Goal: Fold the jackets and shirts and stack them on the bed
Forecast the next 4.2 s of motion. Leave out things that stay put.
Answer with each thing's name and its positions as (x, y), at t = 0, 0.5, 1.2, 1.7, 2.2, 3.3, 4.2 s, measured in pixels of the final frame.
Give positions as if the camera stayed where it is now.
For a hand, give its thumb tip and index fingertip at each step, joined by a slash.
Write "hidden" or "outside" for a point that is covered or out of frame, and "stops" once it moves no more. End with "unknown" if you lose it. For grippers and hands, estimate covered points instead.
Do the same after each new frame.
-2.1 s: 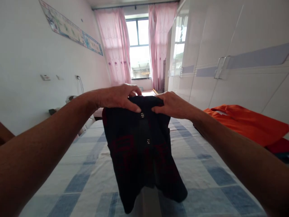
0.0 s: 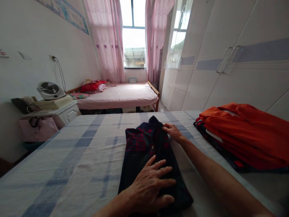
dark plaid button shirt: (151, 160) (150, 168) (150, 168) (158, 169) outside hidden (233, 131)
left hand: (176, 207)/(179, 186) (143, 146)/(138, 137) (129, 163)/(123, 154) (138, 179)/(133, 177) unknown
right hand: (163, 127)/(162, 128) (152, 139)/(152, 132) (195, 173)/(191, 160) outside/(168, 204) (235, 216)/(214, 206) unknown

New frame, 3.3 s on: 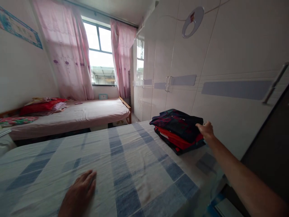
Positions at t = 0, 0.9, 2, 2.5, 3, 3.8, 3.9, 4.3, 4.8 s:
dark plaid button shirt: hidden (158, 127) (158, 127) (158, 127) (158, 127) (158, 127) (169, 124) (174, 125) (172, 125)
left hand: (92, 181)/(95, 174) (91, 180)/(97, 172) (70, 170)/(65, 180) (69, 170)/(67, 174) (71, 174)/(71, 171) (92, 179)/(93, 179) stops

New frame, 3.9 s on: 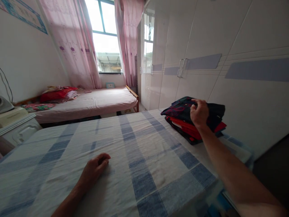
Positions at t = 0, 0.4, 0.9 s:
right hand: (192, 107)/(191, 102) (200, 113)/(201, 112) (196, 113)/(201, 112)

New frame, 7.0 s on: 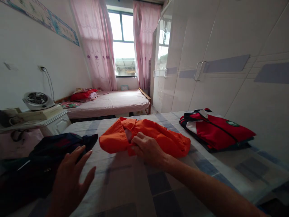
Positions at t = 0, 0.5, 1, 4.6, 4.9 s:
orange jacket: (144, 136) (137, 152) (141, 153) (48, 166) (48, 166)
left hand: (93, 166)/(92, 150) (131, 170)/(127, 169) (134, 176)/(130, 168) (114, 166)/(115, 157) (117, 160)/(119, 154)
right hand: (132, 146)/(132, 146) (183, 130)/(180, 129) (184, 134)/(182, 132) (192, 127)/(189, 124) (218, 128)/(222, 127)

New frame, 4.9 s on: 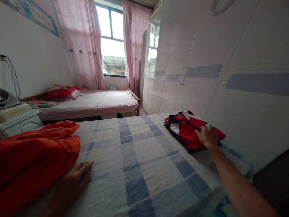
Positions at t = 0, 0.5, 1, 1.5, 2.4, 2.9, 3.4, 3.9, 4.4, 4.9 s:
red, white and black track jacket: (194, 129) (183, 122) (125, 163) (132, 160) (140, 157) (110, 157) (112, 155) (128, 157) (78, 159) outside
left hand: (92, 169)/(96, 161) (90, 170)/(95, 162) (72, 164)/(80, 155) (87, 176)/(86, 176) (109, 163)/(116, 150) (96, 127)/(99, 116) (95, 134)/(91, 124) (118, 148)/(119, 135) unknown
right hand: (196, 129)/(200, 129) (179, 120)/(179, 120) (123, 144)/(124, 146) (168, 137)/(167, 137) stops

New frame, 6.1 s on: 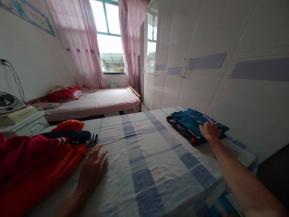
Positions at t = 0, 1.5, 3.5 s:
teal varsity jacket: (199, 122) (122, 154) hidden
left hand: (106, 159)/(107, 152) (87, 152)/(92, 144) unknown
right hand: (201, 125)/(206, 125) (138, 136)/(137, 134) (171, 132)/(169, 131)

